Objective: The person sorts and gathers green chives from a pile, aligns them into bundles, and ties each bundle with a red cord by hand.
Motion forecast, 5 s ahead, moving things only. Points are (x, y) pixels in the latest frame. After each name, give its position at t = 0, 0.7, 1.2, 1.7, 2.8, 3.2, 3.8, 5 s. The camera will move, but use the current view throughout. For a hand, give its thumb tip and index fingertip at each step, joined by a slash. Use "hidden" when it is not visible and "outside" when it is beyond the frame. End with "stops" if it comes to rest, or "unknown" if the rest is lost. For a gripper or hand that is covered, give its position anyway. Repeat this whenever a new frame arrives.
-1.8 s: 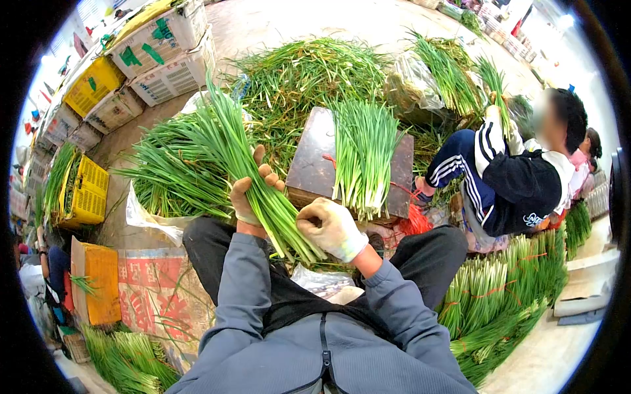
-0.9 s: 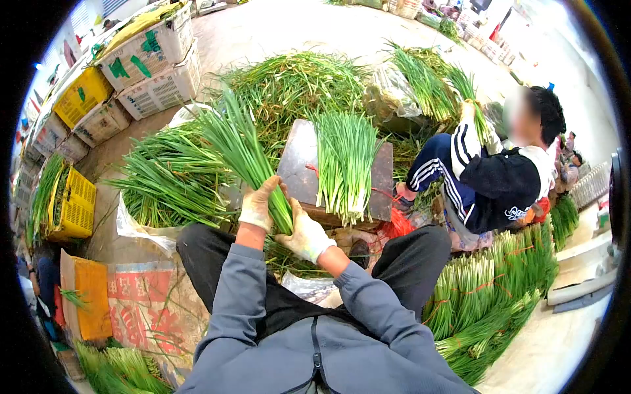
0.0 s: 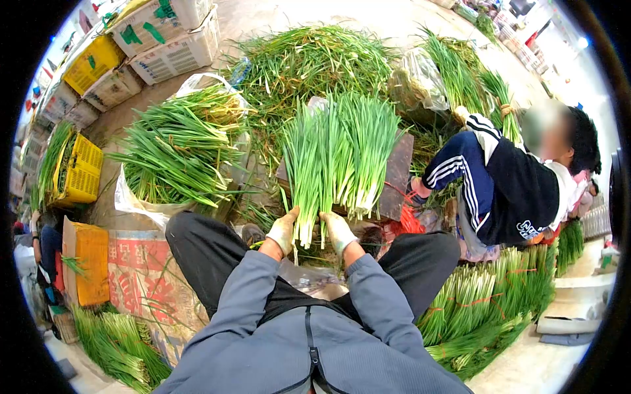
small handful of green chives: (310, 172) (305, 171) (302, 169) (300, 171) (304, 172) (302, 161) (310, 177) (420, 132)
left hand: (297, 208)/(310, 211) (311, 228)/(311, 216) (302, 216)/(310, 215) (298, 209)/(308, 210) (296, 203)/(311, 205) (311, 220)/(310, 212) (298, 211)/(306, 212) (324, 172)/(316, 161)
right hand: (322, 214)/(316, 215) (306, 198)/(310, 189) (311, 184)/(311, 182) (303, 196)/(304, 192) (347, 278)/(346, 272) (298, 212)/(318, 202) (320, 204)/(315, 204) (402, 174)/(411, 164)

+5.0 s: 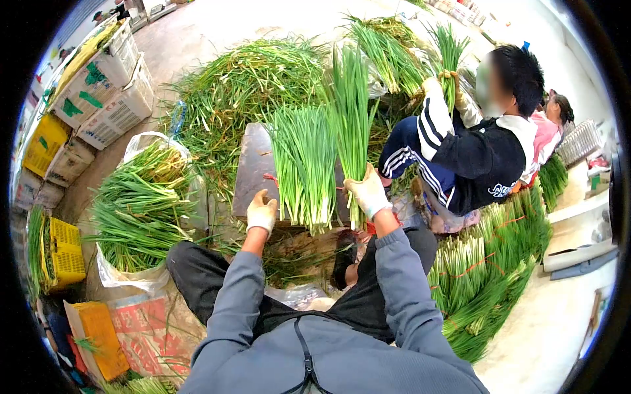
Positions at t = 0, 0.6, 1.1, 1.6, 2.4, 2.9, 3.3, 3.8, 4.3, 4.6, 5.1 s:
small handful of green chives: (353, 133) (341, 159) hidden hidden hidden hidden hidden hidden hidden hidden hidden
large bunch of trimmed green chives: (305, 165) (313, 162) (316, 164) stops
left hand: (273, 200)/(264, 191) (316, 205)/(298, 188) (295, 200)/(288, 192) (298, 202)/(288, 191) (324, 179)/(327, 171) (324, 179)/(328, 171) (323, 180)/(327, 171) (326, 185)/(326, 161) (317, 187)/(319, 169) stops
right hand: (345, 182)/(353, 167) (334, 190)/(351, 184) (338, 197)/(355, 184) (323, 214)/(328, 209) (314, 247)/(313, 244) (308, 232)/(317, 230) (290, 314)/(289, 311) (316, 227)/(320, 216) (322, 216)/(323, 207) (318, 235)/(318, 229) (326, 224)/(326, 220)

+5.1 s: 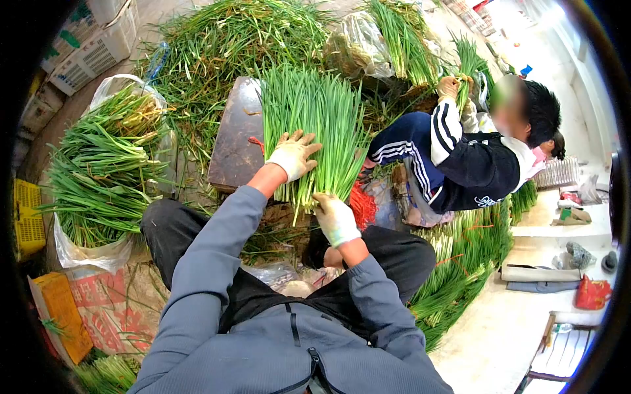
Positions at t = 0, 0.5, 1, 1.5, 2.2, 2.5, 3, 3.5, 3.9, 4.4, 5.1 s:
left hand: (314, 164)/(319, 145) (319, 140)/(321, 129) (324, 167)/(326, 155) (331, 172)/(326, 154) (310, 167)/(317, 146) (303, 165)/(305, 144) (298, 165)/(303, 144) (297, 164)/(301, 144) (297, 165)/(301, 144) (294, 152)/(292, 131) (293, 199)/(287, 185)
right hand: (319, 207)/(319, 202) (332, 188)/(333, 185) (324, 187)/(333, 183) (331, 190)/(331, 189) (305, 217)/(311, 213) (296, 216)/(298, 214) (307, 181)/(313, 181) (321, 204)/(321, 201) (308, 208)/(310, 201) (274, 255)/(275, 249) (337, 203)/(337, 196)

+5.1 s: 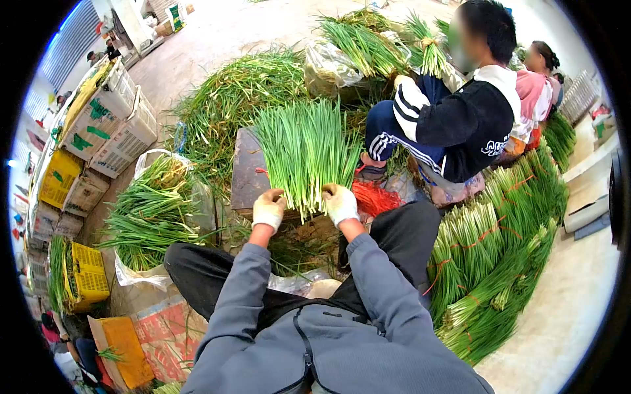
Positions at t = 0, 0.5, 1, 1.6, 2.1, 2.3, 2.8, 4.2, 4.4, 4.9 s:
left hand: (285, 198)/(280, 190) (316, 198)/(311, 199) (309, 182)/(313, 189) (300, 191)/(298, 195) (326, 206)/(316, 210) (319, 205)/(313, 210) (316, 202)/(313, 209) (321, 203)/(327, 210) (320, 205)/(324, 211) (320, 211)/(320, 214)
right hand: (324, 193)/(324, 188) (311, 183)/(314, 183) (321, 159)/(320, 163) (337, 202)/(341, 199) (341, 193)/(345, 193) (333, 194)/(337, 193) (325, 194)/(327, 198) (340, 194)/(342, 192) (343, 191)/(345, 191) (321, 195)/(322, 201)

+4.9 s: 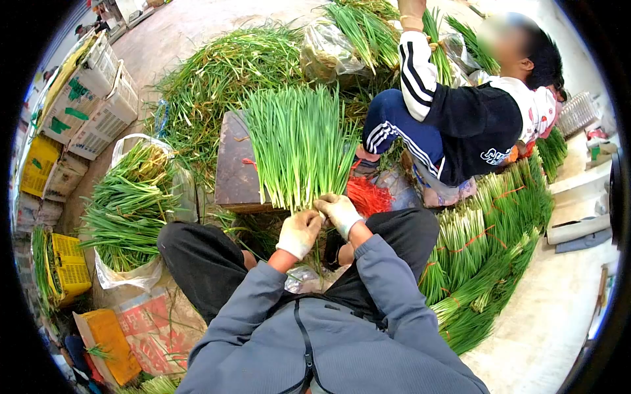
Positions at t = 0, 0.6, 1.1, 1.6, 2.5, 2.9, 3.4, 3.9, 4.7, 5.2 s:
left hand: (316, 218)/(315, 220) (282, 179)/(280, 175) (333, 206)/(319, 191) (324, 202)/(310, 188) (283, 180)/(266, 173) (291, 187)/(274, 170) (291, 186)/(275, 171) (288, 186)/(274, 171) (286, 185)/(271, 171) (291, 188)/(270, 171)
right hand: (318, 200)/(317, 204) (318, 288)/(317, 280) (319, 253)/(320, 250) (333, 194)/(333, 192) (315, 197)/(316, 190) (304, 195)/(303, 191) (307, 196)/(304, 191) (311, 191)/(308, 189) (303, 191)/(307, 197) (298, 264)/(291, 251)

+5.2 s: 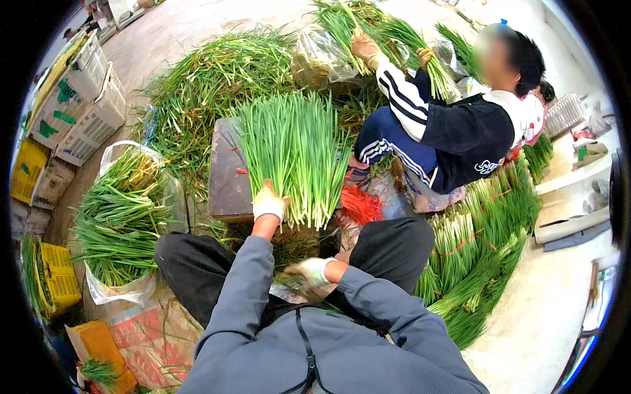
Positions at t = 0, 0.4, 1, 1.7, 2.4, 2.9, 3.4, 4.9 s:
large bunch of trimmed green chives: (296, 160) (294, 158) (285, 145) (289, 156) (286, 163) (287, 163) (287, 162) (283, 166)
red cord: (243, 171) (243, 171) (243, 171) (243, 171) (243, 171) (243, 171) (243, 171) (284, 191)
left hand: (287, 198)/(265, 181) (257, 181)/(234, 187) (305, 172)/(257, 161) (294, 194)/(260, 167) (292, 199)/(257, 171) (289, 198)/(256, 173) (289, 198)/(256, 171) (273, 196)/(254, 179)
right hand: (296, 275)/(289, 262) (319, 200)/(335, 202) (290, 202)/(298, 179) (315, 209)/(311, 217) (289, 271)/(289, 271) (318, 279)/(318, 276) (289, 265)/(290, 263) (286, 195)/(286, 191)

